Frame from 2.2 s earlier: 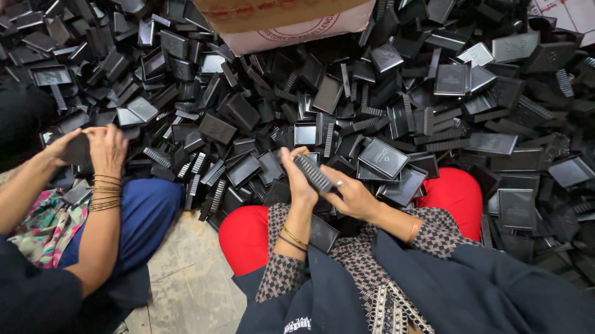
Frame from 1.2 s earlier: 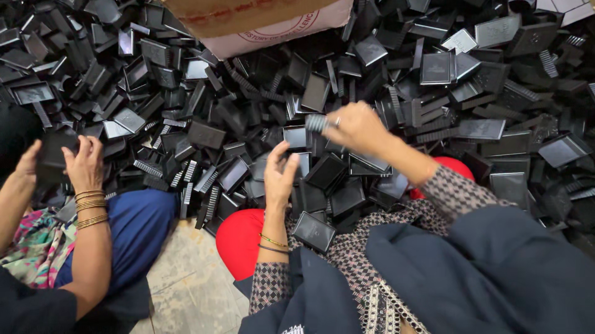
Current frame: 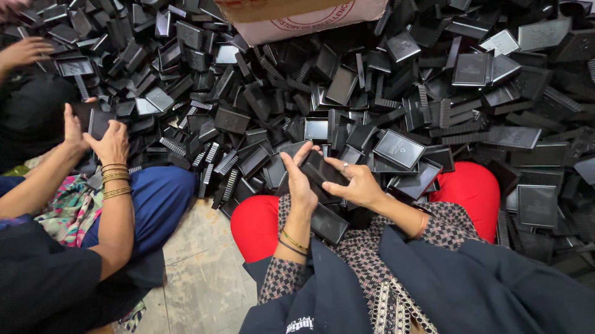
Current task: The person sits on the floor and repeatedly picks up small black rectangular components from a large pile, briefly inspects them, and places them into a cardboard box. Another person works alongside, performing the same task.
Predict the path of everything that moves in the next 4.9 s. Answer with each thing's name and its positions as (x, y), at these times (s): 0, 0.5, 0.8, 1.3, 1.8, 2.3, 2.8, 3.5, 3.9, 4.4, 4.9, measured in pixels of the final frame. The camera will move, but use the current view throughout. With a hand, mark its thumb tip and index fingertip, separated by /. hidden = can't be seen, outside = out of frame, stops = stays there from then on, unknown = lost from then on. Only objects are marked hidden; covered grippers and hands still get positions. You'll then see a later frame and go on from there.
left hand: (280, 156)/(308, 144) (318, 164)/(306, 141) (243, 174)/(236, 165) (256, 242)/(259, 243) (159, 144)/(170, 139) (234, 146)/(245, 146) (328, 127)/(314, 112) (362, 167)/(356, 130) (352, 136)/(335, 120) (365, 256)/(363, 250) (375, 239)/(370, 237)

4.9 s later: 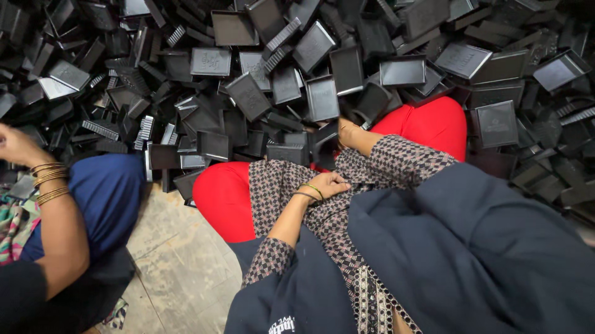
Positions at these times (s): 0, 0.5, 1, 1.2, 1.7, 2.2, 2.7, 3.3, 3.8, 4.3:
black plastic case: hidden hidden hidden hidden hidden (264, 120) (313, 165) (329, 187) (317, 191) (314, 186)
left hand: (351, 187)/(346, 187) (348, 179)/(345, 180) (341, 172)/(342, 174) (335, 167)/(337, 166) (315, 121)/(304, 107) (266, 124)/(261, 104) (309, 151)/(318, 132) (341, 180)/(348, 172) (330, 176)/(335, 164) (325, 166)/(333, 158)
right hand: (322, 144)/(315, 130) (322, 136)/(319, 122) (310, 103)/(311, 81) (314, 87)/(313, 62) (329, 76)/(334, 67) (340, 108)/(350, 84) (436, 138)/(448, 127) (352, 119)/(361, 104) (366, 100)/(371, 93) (370, 175)/(388, 170)

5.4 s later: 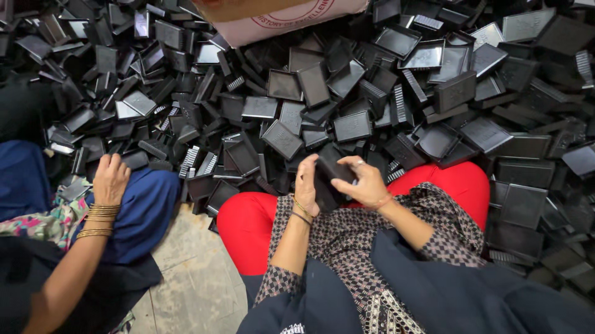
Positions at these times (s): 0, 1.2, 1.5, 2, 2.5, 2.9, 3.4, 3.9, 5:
black plastic case: hidden hidden hidden (334, 188) (313, 190) (334, 177) (327, 179) (320, 176) hidden
left hand: (306, 164)/(315, 157) (274, 155)/(279, 147) (281, 159)/(288, 156) (326, 185)/(334, 167) (303, 173)/(307, 162) (320, 163)/(331, 161) (292, 165)/(311, 150) (316, 165)/(305, 145) (290, 160)/(272, 144)
right hand: (334, 185)/(339, 166) outside (322, 153)/(319, 137) (341, 176)/(338, 168) (346, 97)/(352, 86) (346, 202)/(338, 178) (329, 199)/(330, 174) (333, 179)/(327, 165) (298, 142)/(298, 133)

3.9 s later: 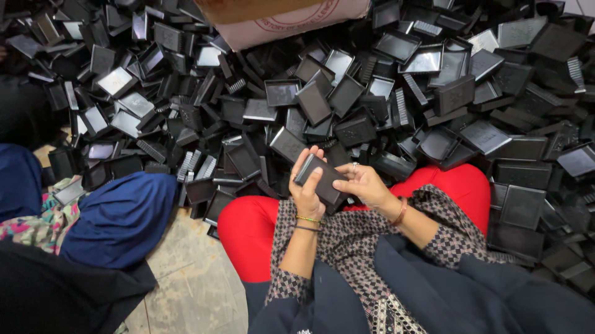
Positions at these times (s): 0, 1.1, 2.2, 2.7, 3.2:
black plastic case: hidden (290, 167) (316, 170) (320, 179) hidden
left hand: (317, 168)/(306, 148) (289, 163)/(271, 147) (281, 154)/(303, 143) (291, 155)/(304, 165) (265, 159)/(284, 154)
right hand: (334, 182)/(328, 169) (298, 145)/(298, 137) (321, 185)/(317, 161) (327, 195)/(327, 173) (335, 11)/(349, 1)

